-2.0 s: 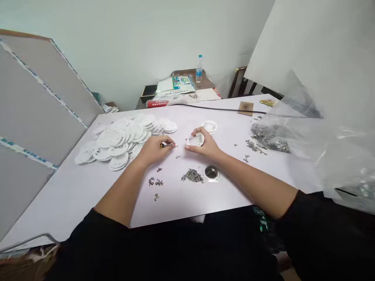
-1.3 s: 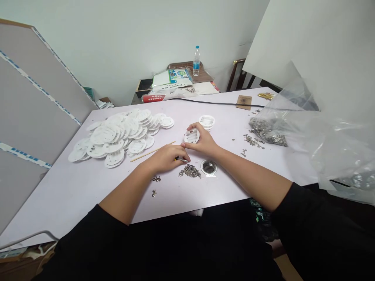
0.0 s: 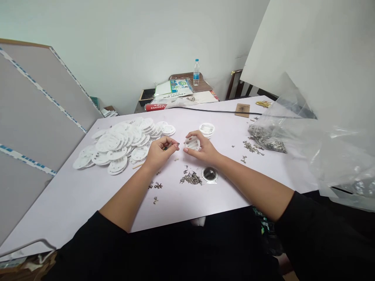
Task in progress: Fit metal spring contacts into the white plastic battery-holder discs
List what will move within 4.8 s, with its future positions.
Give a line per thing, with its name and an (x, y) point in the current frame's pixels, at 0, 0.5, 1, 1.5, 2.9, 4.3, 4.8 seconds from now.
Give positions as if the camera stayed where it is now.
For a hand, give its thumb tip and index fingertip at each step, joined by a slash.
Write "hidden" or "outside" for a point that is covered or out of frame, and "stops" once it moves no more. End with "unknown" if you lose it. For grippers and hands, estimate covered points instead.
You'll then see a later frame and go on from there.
white plastic battery-holder disc: (193, 144) (191, 152) (190, 155) (191, 155) (190, 153) stops
small yellow and black screwdriver: (167, 145) (171, 151) (173, 154) (171, 153) (177, 156) (176, 152) (176, 153)
small metal spring contact: (178, 145) (182, 148) (183, 149) (184, 152) hidden hidden hidden
left hand: (178, 145)/(176, 146) (185, 148)/(180, 151) (182, 152)/(185, 146) (179, 153)/(183, 151) (184, 157)/(186, 156) (189, 156)/(182, 154) (185, 153)/(184, 151)
right hand: (184, 151)/(186, 139) (184, 150)/(184, 151) (185, 151)/(185, 153) (184, 157)/(185, 153) (182, 165)/(182, 146) (183, 168)/(185, 147) (185, 165)/(189, 151)

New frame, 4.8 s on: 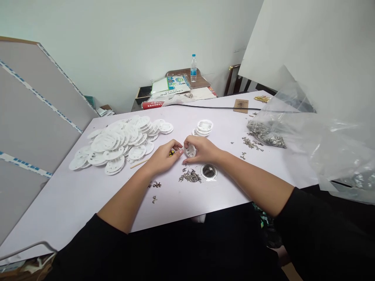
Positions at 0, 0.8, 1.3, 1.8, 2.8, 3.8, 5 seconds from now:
left hand: (183, 151)/(182, 149) (184, 158)/(188, 155) stops

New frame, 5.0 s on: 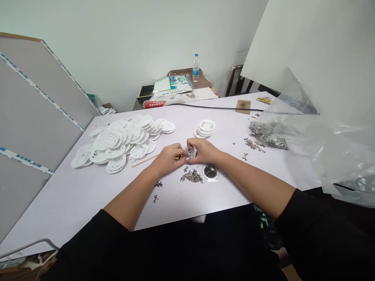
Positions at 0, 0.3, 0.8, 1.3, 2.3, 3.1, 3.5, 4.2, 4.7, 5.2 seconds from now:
white plastic battery-holder disc: (191, 152) (192, 151) (192, 152) (193, 151) (192, 153) (200, 137) (191, 144) (187, 149) (191, 143) (190, 144)
small yellow and black screwdriver: (179, 157) (179, 158) (178, 157) (178, 157) (182, 157) (173, 147) (172, 150) (175, 154) (171, 148) (162, 141)
left hand: (185, 158)/(188, 157) (185, 158)/(190, 156) (184, 158)/(191, 156) (185, 158)/(190, 156) (184, 158)/(185, 161) (181, 145)/(186, 141) (185, 148)/(184, 146) (185, 153)/(178, 153) (179, 148)/(180, 143) (167, 140)/(170, 136)
right hand: (188, 162)/(193, 150) (188, 162)/(193, 150) (187, 162)/(193, 150) (187, 162)/(193, 150) (184, 168)/(193, 152) (191, 133)/(195, 136) (189, 132)/(185, 145) (186, 136)/(183, 148) (181, 146)/(188, 140) (183, 152)/(186, 144)

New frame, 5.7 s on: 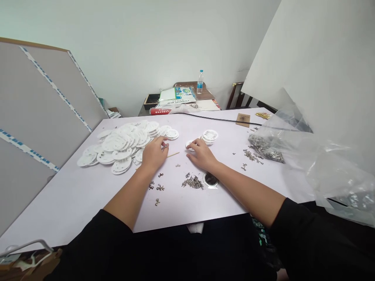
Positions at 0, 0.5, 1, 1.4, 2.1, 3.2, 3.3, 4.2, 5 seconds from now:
white plastic battery-holder disc: hidden (153, 129) (152, 128) (191, 149) (193, 148) (192, 148) (191, 150) (188, 151) (188, 150)
small yellow and black screwdriver: (163, 146) (156, 135) (149, 124) (178, 155) (159, 163) (168, 154) stops
left hand: (166, 145)/(168, 141) (155, 132)/(151, 125) (156, 127)/(152, 127) (187, 156)/(188, 152) (162, 173)/(159, 173) (179, 155)/(178, 155) (179, 155)/(178, 154) stops
right hand: (189, 154)/(186, 149) (187, 155)/(186, 151) (188, 154)/(187, 150) (193, 144)/(188, 137) (193, 147)/(190, 140) (190, 149)/(195, 140) (190, 151)/(191, 142) (188, 150)/(190, 146) (189, 149)/(191, 146)

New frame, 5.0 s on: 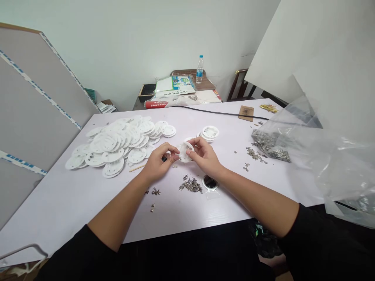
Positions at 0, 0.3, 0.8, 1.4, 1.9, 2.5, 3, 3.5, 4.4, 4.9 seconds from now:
white plastic battery-holder disc: (186, 151) (186, 153) (184, 156) (185, 154) (185, 154) (185, 154) (184, 152) (189, 159) stops
small yellow and black screwdriver: (165, 158) (166, 159) (169, 162) hidden hidden (166, 162) (165, 156) (170, 158) (174, 163) (174, 163)
left hand: (178, 156)/(178, 154) (176, 158)/(179, 157) (177, 161)/(177, 162) (174, 161)/(180, 162) (171, 159)/(178, 162) (178, 161)/(181, 161) (182, 155)/(175, 153) (180, 157)/(178, 153) (180, 163)/(184, 162) (179, 163)/(183, 163)
right hand: (186, 151)/(189, 146) (186, 150)/(189, 147) (184, 153)/(185, 150) (185, 151)/(186, 148) (185, 152)/(186, 147) (186, 151)/(187, 147) (187, 154)/(185, 142) (184, 174)/(180, 151) (185, 170)/(184, 157) (186, 169)/(184, 157)

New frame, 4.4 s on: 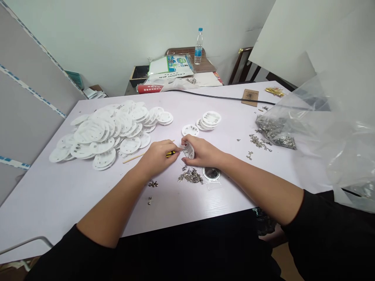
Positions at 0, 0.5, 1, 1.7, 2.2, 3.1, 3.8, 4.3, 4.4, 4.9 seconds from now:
white plastic battery-holder disc: (188, 150) (188, 150) (188, 150) (188, 150) (187, 150) (194, 139) (185, 147) (187, 141) (194, 137) (199, 135)
small yellow and black screwdriver: (172, 153) (172, 153) (173, 153) (173, 154) (172, 153) (168, 149) (169, 156) (166, 148) (163, 148) (179, 163)
left hand: (178, 153)/(182, 152) (176, 153)/(182, 153) (176, 152)/(181, 153) (176, 155)/(182, 155) (177, 155)/(179, 159) (181, 149)/(182, 143) (180, 155)/(176, 154) (179, 147)/(176, 141) (178, 147)/(176, 141) (183, 163)/(188, 165)
right hand: (184, 161)/(182, 146) (184, 159)/(182, 146) (184, 159)/(182, 147) (185, 159)/(183, 146) (183, 159)/(183, 147) (184, 140)/(188, 136) (182, 140)/(185, 145) (191, 128)/(186, 140) (192, 130)/(192, 133) (186, 138)/(196, 131)

